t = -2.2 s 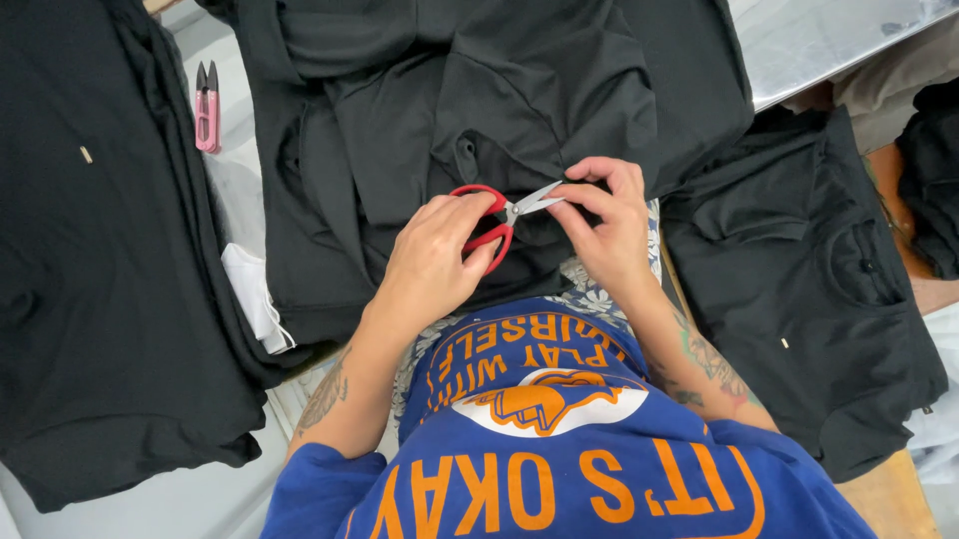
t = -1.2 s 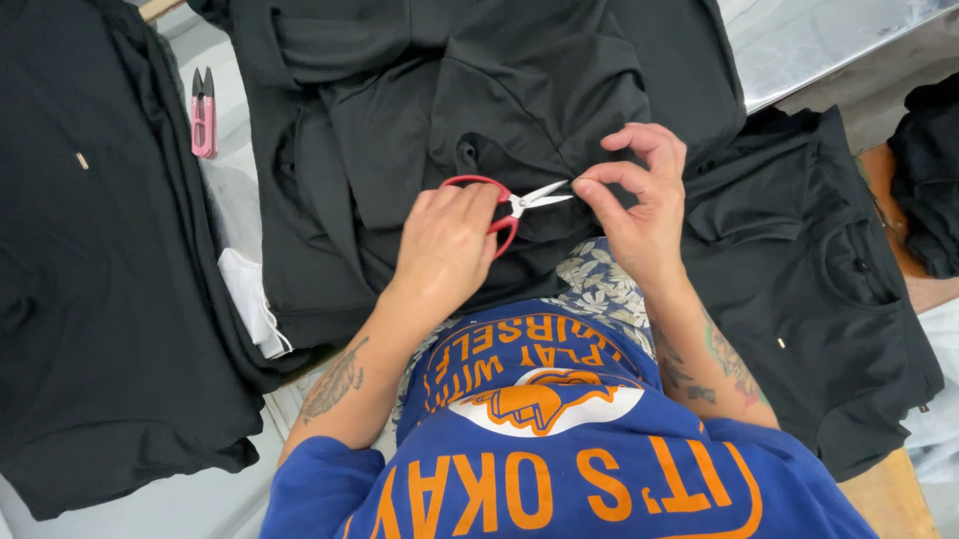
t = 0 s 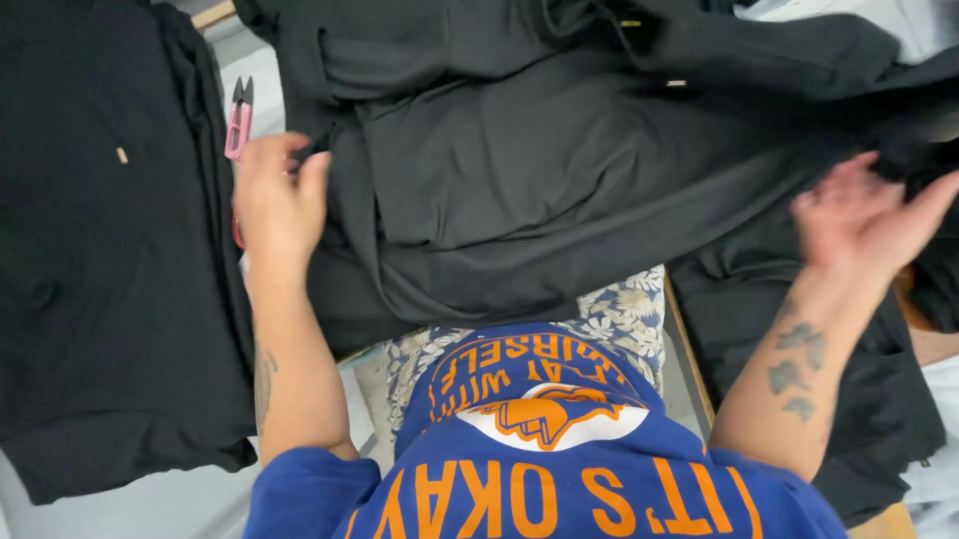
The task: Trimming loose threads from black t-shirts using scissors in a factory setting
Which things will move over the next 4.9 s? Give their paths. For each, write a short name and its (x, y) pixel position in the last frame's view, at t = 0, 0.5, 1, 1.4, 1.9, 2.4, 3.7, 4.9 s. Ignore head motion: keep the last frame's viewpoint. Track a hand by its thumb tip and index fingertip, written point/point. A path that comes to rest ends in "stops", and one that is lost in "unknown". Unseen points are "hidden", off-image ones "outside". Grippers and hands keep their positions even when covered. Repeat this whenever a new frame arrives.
black t-shirt: (539, 165) (561, 167) (506, 181) (463, 6) (512, 180) (519, 185) (523, 178) (504, 178)
left hand: (325, 159)/(305, 145) (297, 199)/(323, 171) (71, 26)/outside outside (334, 158)/(328, 122) (420, 30)/(418, 29) (422, 16)/(412, 27) (414, 16)/(407, 28)
right hand: (947, 171)/(881, 176) (845, 205)/(799, 161) unknown

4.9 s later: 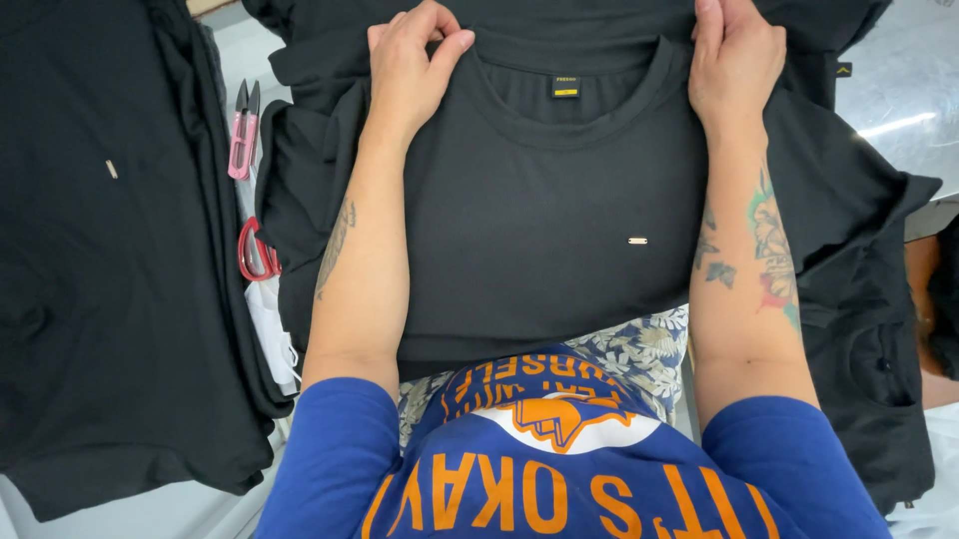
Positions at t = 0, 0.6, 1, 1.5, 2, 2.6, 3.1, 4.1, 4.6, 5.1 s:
black t-shirt: (547, 225) (555, 221) (558, 223) (566, 234) (572, 223) (578, 233) (513, 262) (521, 234) (521, 222) (522, 226)
left hand: (465, 33)/(455, 46) (468, 45)/(452, 53) (472, 42)/(460, 49) (441, 86)/(439, 44) (638, 108)/(644, 64) (620, 87)/(628, 73) (584, 202)/(601, 177) (572, 256)/(578, 250) (557, 251)/(562, 256) (559, 255)/(567, 256)
right hand: outside/(705, 37) (657, 37)/(681, 60) (689, 18)/(701, 60) (810, 70)/(818, 81) (693, 75)/(686, 60) (666, 101)/(661, 89) (616, 221)/(607, 221) (592, 223)/(586, 221) (574, 228)/(575, 230) (578, 228)/(576, 230)

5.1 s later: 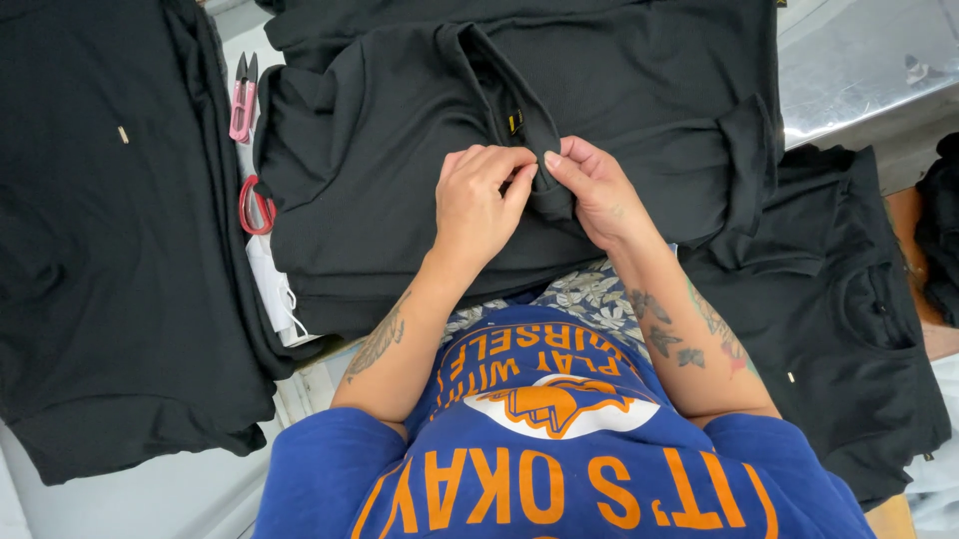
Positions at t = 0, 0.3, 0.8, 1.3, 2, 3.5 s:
pink thread snips: (243, 99) (243, 99) (243, 99) (243, 99) (243, 99) (544, 158)
black t-shirt: (494, 150) (492, 150) (497, 149) (499, 146) (463, 176) (528, 157)
left hand: (528, 167)/(535, 165) (528, 170)/(529, 165) (522, 174)/(527, 178) (521, 176)/(524, 177) (232, 194)/(221, 186) (539, 173)/(537, 145)
right hand: (548, 155)/(548, 159) (546, 159)/(545, 164) (548, 157)/(547, 162) (550, 155)/(549, 162) (556, 157)/(557, 164) (568, 153)/(558, 157)

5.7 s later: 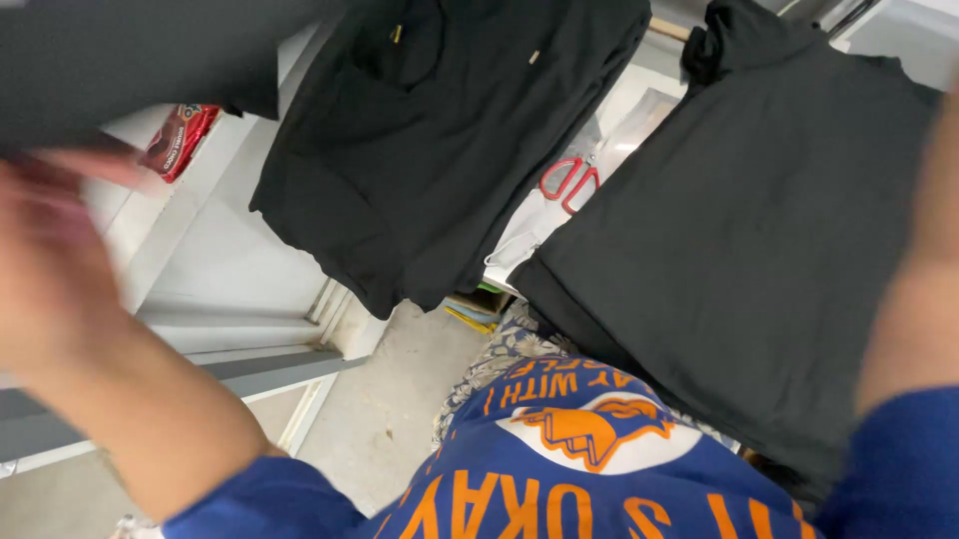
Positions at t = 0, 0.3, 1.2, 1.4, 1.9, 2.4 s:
black t-shirt: (135, 60) (439, 123) (270, 269) (270, 269) (270, 269) hidden
black t-shirt: (764, 240) (764, 240) (601, 172) (601, 179) (586, 149) (670, 122)
left hand: (38, 189)/(71, 221) (405, 250)/(417, 235) (354, 251)/(337, 233) (384, 245)/(381, 242) (418, 234)/(398, 226) unknown

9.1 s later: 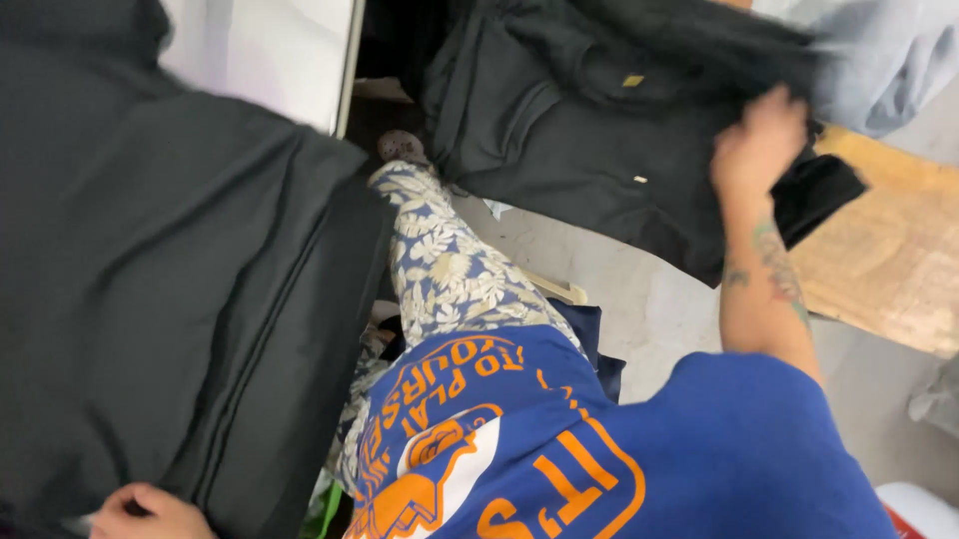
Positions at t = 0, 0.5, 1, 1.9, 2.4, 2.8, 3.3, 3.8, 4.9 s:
pink thread snips: hidden (172, 521) (145, 530) (180, 503) (177, 506) (159, 516) stops
black t-shirt: (637, 135) (615, 54) stops
black t-shirt: (157, 284) (210, 277) (158, 332) (169, 278) (127, 313) (169, 346) (192, 349) (161, 399) (172, 375)
left hand: (135, 493)/(133, 492) (192, 470)/(174, 471) (153, 515)/(159, 510) (108, 486)/(106, 480) (107, 500)/(89, 479) (139, 525)/(138, 508) (188, 528)/(207, 530) outside/(180, 533) (262, 401)/(238, 364)
right hand: (734, 134)/(765, 93) (365, 178)/(364, 141) (348, 103)/(340, 103) outside (207, 29)/outside (299, 53)/outside (368, 118)/(344, 91) (302, 155)/(328, 119) (316, 410)/(296, 407)

